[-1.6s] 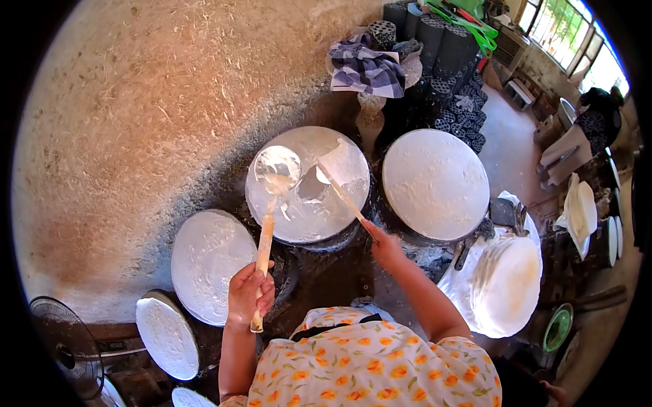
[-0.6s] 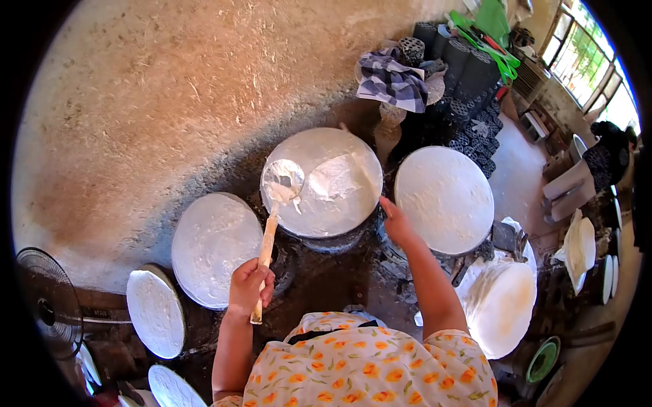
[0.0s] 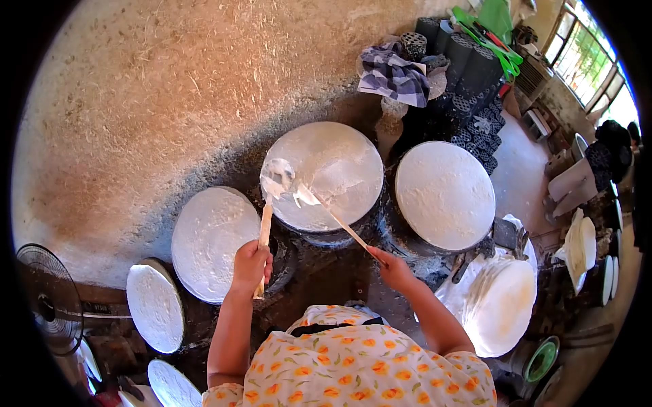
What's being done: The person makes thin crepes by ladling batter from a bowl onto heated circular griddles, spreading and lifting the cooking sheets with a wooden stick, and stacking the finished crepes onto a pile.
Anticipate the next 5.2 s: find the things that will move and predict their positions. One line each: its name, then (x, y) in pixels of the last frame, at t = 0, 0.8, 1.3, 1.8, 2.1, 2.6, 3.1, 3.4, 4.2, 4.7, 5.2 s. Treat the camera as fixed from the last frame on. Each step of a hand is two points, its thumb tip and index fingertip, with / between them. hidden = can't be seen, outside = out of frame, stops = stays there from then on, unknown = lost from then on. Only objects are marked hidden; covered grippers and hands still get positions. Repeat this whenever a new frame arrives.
metal ladle with wooden handle: (266, 224) (252, 251) (255, 246) (252, 253) (264, 266) (230, 276) (135, 347) outside outside outside outside
long flat wooden stick: (341, 224) (311, 189) (323, 226) (332, 234) (305, 236) (350, 218) (381, 228) (311, 257) (190, 334) (152, 274) (142, 270)
left hand: (267, 249)/(268, 257) (236, 282)/(252, 279) (244, 278)/(254, 274) (242, 282)/(254, 280) (252, 295)/(260, 292) (208, 312)/(223, 309) (156, 390)/(158, 369) outside outside outside outside
right hand: (386, 268)/(370, 250) (363, 259)/(350, 236) (368, 274)/(353, 257) (372, 288)/(360, 269) (355, 299)/(342, 274) (374, 277)/(367, 254) (392, 268)/(389, 245) (360, 294)/(343, 278) (232, 353)/(210, 340) (181, 291)/(180, 292) (161, 275)/(158, 275)

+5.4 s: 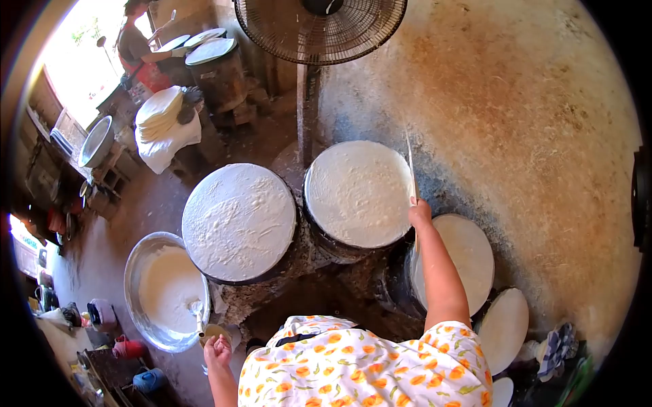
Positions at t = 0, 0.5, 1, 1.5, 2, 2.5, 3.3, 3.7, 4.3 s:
long flat wooden stick: (414, 185) (471, 185) (526, 380) hidden outside outside (313, 316) (238, 225) (242, 226)
thin round white crepe: (360, 194) (359, 192) (449, 401) hidden outside outside hidden hidden hidden
left hand: (212, 335)/(218, 336) (220, 318)/(224, 320) (267, 314)/(269, 316) (358, 378)/(358, 379) (364, 381)/(364, 383) (349, 377)/(349, 376) (205, 347)/(209, 349) (197, 319)/(211, 325) (192, 310)/(195, 311)
right hand: (412, 207)/(409, 199) (421, 248)/(426, 219) outside unknown

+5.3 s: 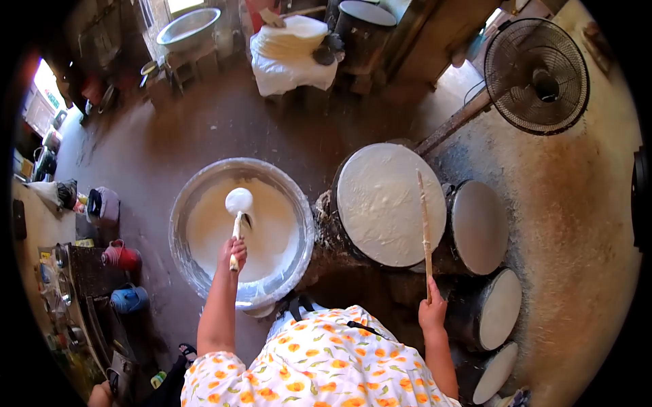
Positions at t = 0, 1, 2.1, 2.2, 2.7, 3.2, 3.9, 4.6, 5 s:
metal ladle with wooden handle: (237, 226) (218, 277) (463, 211) (488, 220) (485, 235) (522, 204) (497, 202) (478, 197) (480, 179)
long flat wooden stick: (426, 234) (407, 213) (480, 228) (494, 238) (497, 277) (500, 267) (501, 248) (482, 230) (490, 223)
left hand: (233, 236)/(239, 237) (223, 310)/(232, 301) (478, 245)/(475, 248) (500, 248)/(498, 250) (483, 248)/(486, 237) (515, 213)/(526, 203) (501, 212)/(500, 217) (481, 210)/(479, 216) (486, 196)/(490, 197)
right hand: (429, 299)/(432, 275) (423, 276)/(421, 254) (471, 291)/(484, 273) (478, 297)/(493, 278) (474, 318)/(487, 304) (471, 318)/(484, 306) (488, 275)/(495, 262) (478, 273)/(482, 257) (483, 264)/(485, 248)

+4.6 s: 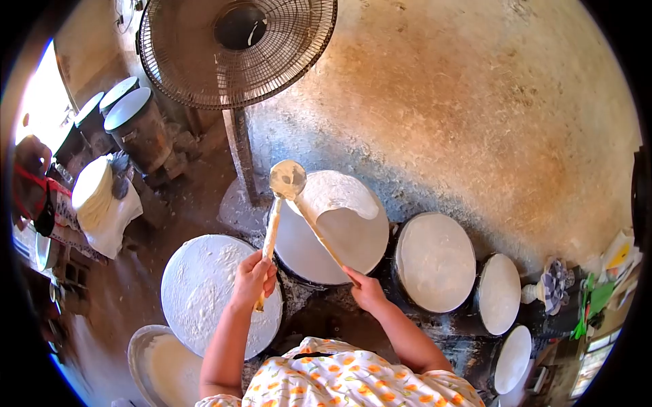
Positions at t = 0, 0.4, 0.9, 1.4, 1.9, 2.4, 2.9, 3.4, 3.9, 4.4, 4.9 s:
metal ladle with wooden handle: (273, 228) (252, 217) (255, 230) (263, 240) (261, 258) (270, 280) (274, 291) (223, 330) (222, 334) (262, 318) (286, 301)
long flat wooden stick: (322, 240) (328, 221) (326, 217) (327, 240) (332, 253) (354, 256) (356, 281) (355, 287) (350, 299) (345, 306) (370, 284)
left hand: (268, 259)/(271, 266) (244, 256)/(258, 244) (253, 261)/(261, 253) (263, 275)/(269, 265) (267, 296)/(271, 285) (280, 317)/(283, 305) (277, 325)/(283, 313) (227, 361)/(235, 352) (225, 366)/(232, 356) (258, 354)/(266, 344) (281, 339)/(288, 328)
right hand: (356, 285)/(346, 266) (355, 268)/(346, 250) (360, 253)/(349, 236) (376, 267)/(361, 254) (396, 270)/(376, 264) (404, 270)/(387, 261) (399, 313)/(391, 301) (379, 339)/(372, 323) (371, 347)/(363, 331) (368, 347)/(360, 336) (383, 324)/(379, 311)

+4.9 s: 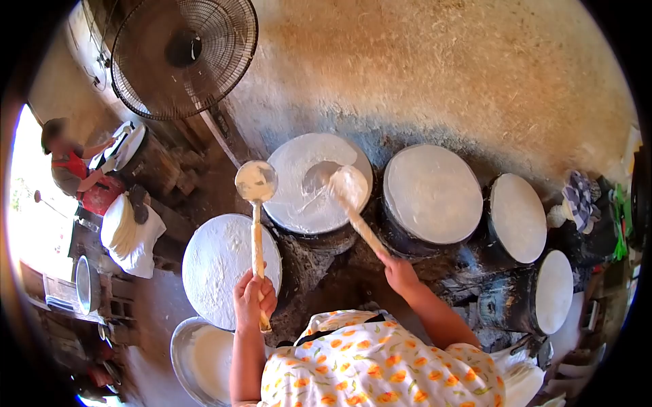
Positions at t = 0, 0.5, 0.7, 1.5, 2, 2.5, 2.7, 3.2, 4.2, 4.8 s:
metal ladle with wooden handle: (257, 240) (258, 240) (253, 245) (273, 243) (273, 245) (268, 244) (268, 237) (292, 237) (186, 301) (197, 394)
long flat wooden stick: (361, 225) (354, 175) (370, 180) (344, 189) (352, 200) (368, 181) (328, 194) (332, 225) (323, 251) (380, 226)
left hand: (258, 276)/(265, 266) (259, 278)/(267, 267) (256, 283)/(263, 273) (271, 279)/(280, 271) (271, 280)/(279, 274) (269, 276)/(273, 281) (268, 261)/(273, 270) (295, 254)/(299, 259) (186, 340)/(200, 322) outside/(208, 395)
right hand: (386, 266)/(377, 252) (376, 213)/(369, 197) (393, 230)/(387, 212) (375, 235)/(363, 216) (375, 240)/(367, 219) (383, 212)/(375, 191) (369, 229)/(353, 212) (369, 266)/(356, 245) (374, 292)/(358, 275) (393, 252)/(385, 231)

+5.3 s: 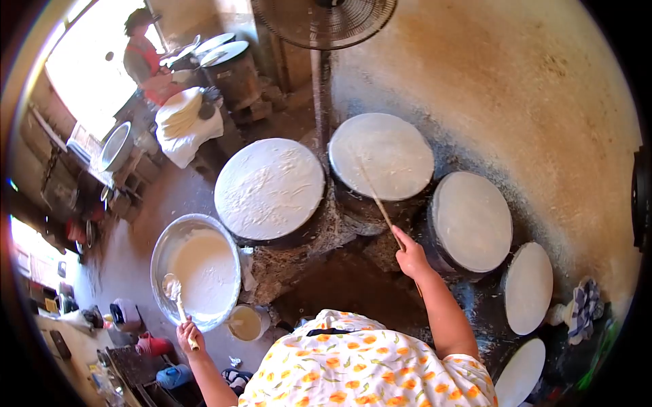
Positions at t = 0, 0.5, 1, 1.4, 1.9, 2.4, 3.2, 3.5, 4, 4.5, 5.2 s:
metal ladle with wooden handle: (181, 309) (210, 312) (212, 313) (212, 310) (214, 305) hidden hidden hidden hidden hidden hidden
long flat wooden stick: (387, 219) (290, 187) (269, 210) (269, 216) (303, 228) (400, 282) (504, 376) outside (471, 387) (477, 336) (493, 378)
left hand: (178, 322)/(187, 315) (206, 322)/(213, 321) (211, 328)/(217, 326) (218, 325)/(223, 323) (236, 305)/(240, 305) (276, 292)/(281, 292) (370, 312)/(373, 311) (380, 305)/(382, 305) (397, 301)/(398, 301) (397, 290)/(398, 291) (398, 313)/(397, 312)
right hand: (402, 252)/(394, 229) (323, 225)/(310, 208) (313, 244)/(293, 227) (301, 253)/(283, 235) (328, 287)/(321, 261) (388, 343)/(400, 323) (458, 406)/(477, 399) outside outside (434, 386)/(452, 375) outside/(463, 406)

